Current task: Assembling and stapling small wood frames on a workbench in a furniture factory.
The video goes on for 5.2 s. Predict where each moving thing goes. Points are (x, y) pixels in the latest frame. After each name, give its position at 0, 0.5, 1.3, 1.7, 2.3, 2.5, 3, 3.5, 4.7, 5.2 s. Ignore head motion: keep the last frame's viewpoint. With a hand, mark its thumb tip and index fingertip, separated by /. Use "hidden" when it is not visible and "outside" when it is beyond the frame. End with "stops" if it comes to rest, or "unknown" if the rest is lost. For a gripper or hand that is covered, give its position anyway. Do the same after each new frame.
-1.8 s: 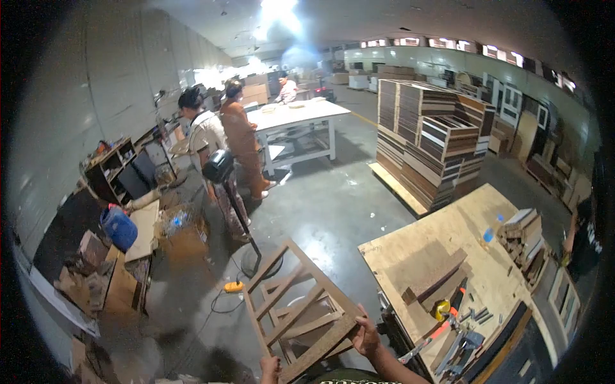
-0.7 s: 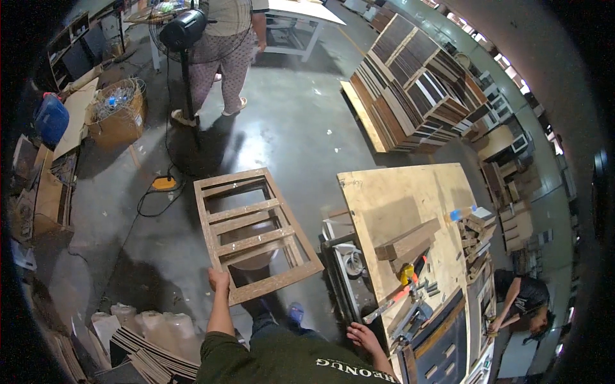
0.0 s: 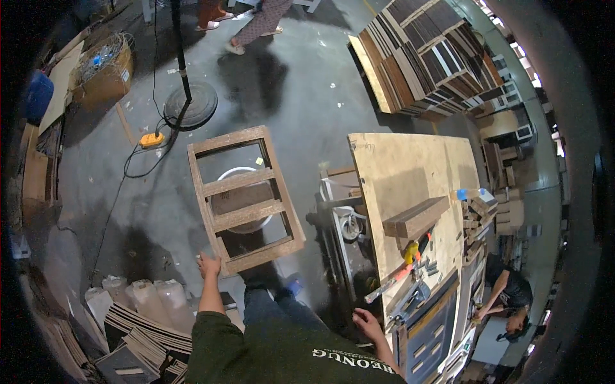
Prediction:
left hand: (220, 258)/(199, 251) (259, 297)/(252, 291) (329, 314)/(321, 309) (334, 304)/(334, 291) (387, 326)/(396, 316) (382, 326)/(392, 317) (384, 322)/(390, 310) (398, 321)/(402, 310) (404, 332)/(405, 324) (412, 346)/(414, 340)
right hand: (353, 318)/(356, 310) (339, 323)/(345, 313) (352, 366)/(357, 361) (371, 359)/(373, 354) unknown

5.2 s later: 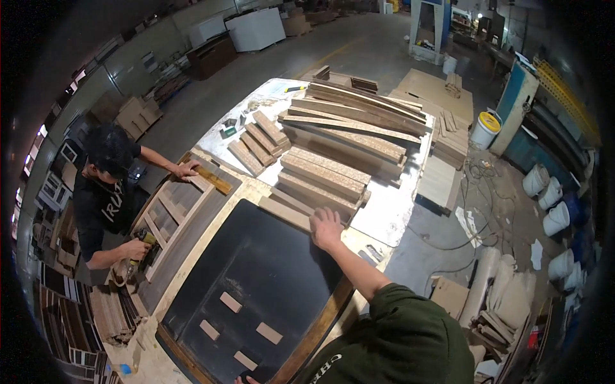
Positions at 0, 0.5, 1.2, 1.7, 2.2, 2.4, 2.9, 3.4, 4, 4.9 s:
short narrow particleboard slat: (287, 214) (296, 256) (238, 343) (237, 341) (236, 335) (232, 339) (235, 343) stops
short narrow particleboard slat: (295, 205) (304, 252) (260, 324) (252, 299) (250, 309) stops
short wide particleboard slat: outside outside outside outside outside outside outside outside outside (213, 367)
short wide particleboard slat: outside outside outside outside outside outside outside outside outside (258, 350)
left hand: (249, 377)/(242, 378) (257, 377)/(239, 375) (261, 342)/(235, 343) (258, 345)/(235, 342) (258, 335)/(236, 336) (258, 336)/(236, 337) outside outside outside outside/(237, 382)
right hand: (313, 230)/(312, 217) (308, 272)/(308, 261) (290, 331)/(278, 314) (286, 313)/(272, 295) (292, 331)/(277, 321) (291, 329)/(278, 319) outside outside outside (260, 363)/(263, 351)

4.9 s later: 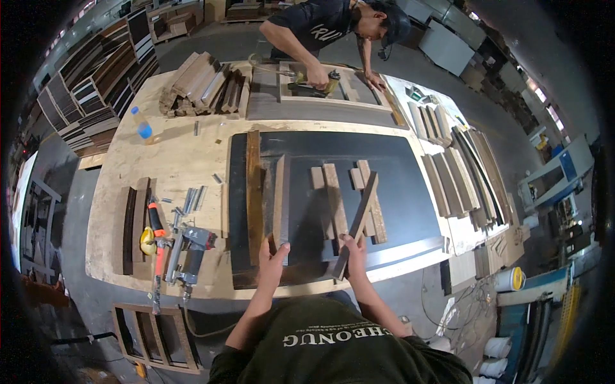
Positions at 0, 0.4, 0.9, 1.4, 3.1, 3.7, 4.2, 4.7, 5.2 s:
short wide particleboard slat: (281, 204) (275, 210) (251, 214) (244, 211) hidden hidden hidden hidden hidden
short wide particleboard slat: (357, 226) (429, 221) (405, 197) (396, 195) (407, 200) stops
long particleboard rail: hidden hidden hidden hidden (472, 179) (472, 175) (489, 179) (467, 180) (485, 184)
long particleboard rail: hidden hidden hidden hidden (479, 180) (472, 177) (488, 179) (466, 180) (483, 180)
left hand: (287, 246)/(280, 236) (291, 246)/(275, 228) (260, 246)/(248, 231) (249, 249)/(237, 236) (225, 233)/(206, 230) (229, 231)/(209, 228) (232, 231)/(212, 227) (239, 233)/(217, 228) (264, 234)/(235, 224)
right hand: (345, 236)/(350, 231) (420, 230)/(422, 227) (401, 217)/(410, 201) (390, 218)/(400, 199) (469, 213)/(484, 208) (469, 211)/(478, 207) (486, 209)/(488, 208) (465, 218)/(470, 213) (483, 215)/(484, 218)

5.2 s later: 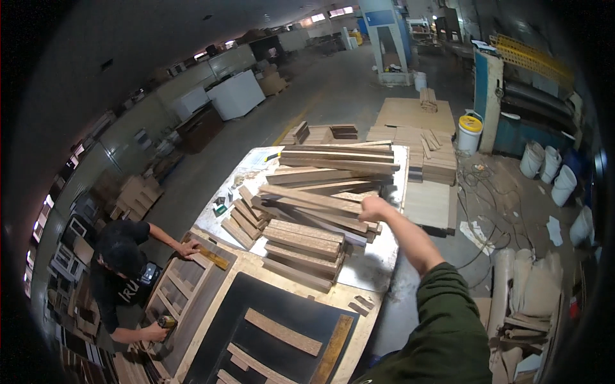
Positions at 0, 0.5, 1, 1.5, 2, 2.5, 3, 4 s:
long particleboard rail: (322, 208) (363, 223) (248, 349) (210, 358) stops
long particleboard rail: (322, 199) (394, 197) (254, 315) (227, 338) (259, 358) outside outside outside
right hand: (365, 219)/(371, 214) (440, 256)/(440, 250) (331, 316)/(331, 309) (252, 297)/(239, 292) (295, 325)/(288, 317) (351, 362)/(344, 347) (324, 365)/(311, 358) (319, 368)/(311, 364)

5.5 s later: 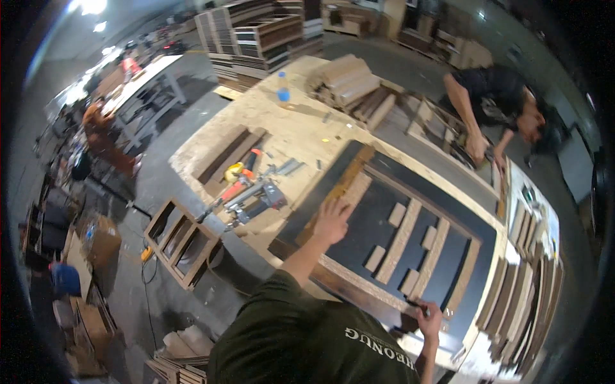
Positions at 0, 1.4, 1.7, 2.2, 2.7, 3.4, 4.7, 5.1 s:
long particleboard rail: (367, 287) (387, 292) (386, 292) (386, 292) (388, 292) (387, 293) (392, 297) (394, 296)
gray pneumatic staple gun: (256, 204) (255, 199) (260, 213) (270, 239) (280, 247) (279, 247) (273, 251) (258, 254)
left hand: (345, 225)/(350, 205) (252, 209)/(251, 194) (262, 224)/(260, 214) (267, 253)/(270, 243) (276, 255)/(285, 240) (274, 253)/(282, 234) (273, 264)/(278, 246) (256, 267)/(255, 248)
right hand: (417, 310)/(420, 305) (313, 273)/(326, 243) (316, 270)/(328, 241) (314, 269)/(326, 241) (315, 269)/(326, 241) (315, 268)/(326, 241) (316, 267)/(327, 238) (350, 279)/(359, 257)

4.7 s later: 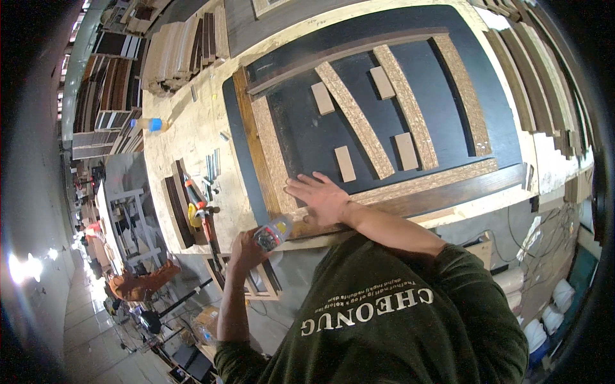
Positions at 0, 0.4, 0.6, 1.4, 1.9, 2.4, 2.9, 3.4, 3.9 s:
short narrow particleboard slat: (357, 119) (357, 119) (351, 111) (345, 128) stops
long particleboard rail: (399, 190) (398, 192) (398, 192) (411, 186) (429, 181) stops
gray pneumatic staple gun: (271, 235) (272, 240) (275, 238) (297, 221) (326, 204) (327, 208) (327, 208) (334, 207) (338, 204)
left hand: (277, 250)/(268, 230) (279, 252)/(264, 240) (280, 252)/(265, 240) (298, 235)/(288, 215) (328, 220)/(324, 199) (330, 225)/(323, 201) (332, 225)/(322, 198) (340, 224)/(328, 197) (342, 221)/(335, 195)
right hand: (310, 216)/(290, 186) (346, 200)/(332, 175) (368, 173)/(366, 143) (376, 201)/(360, 158) (373, 204)/(359, 162) unknown

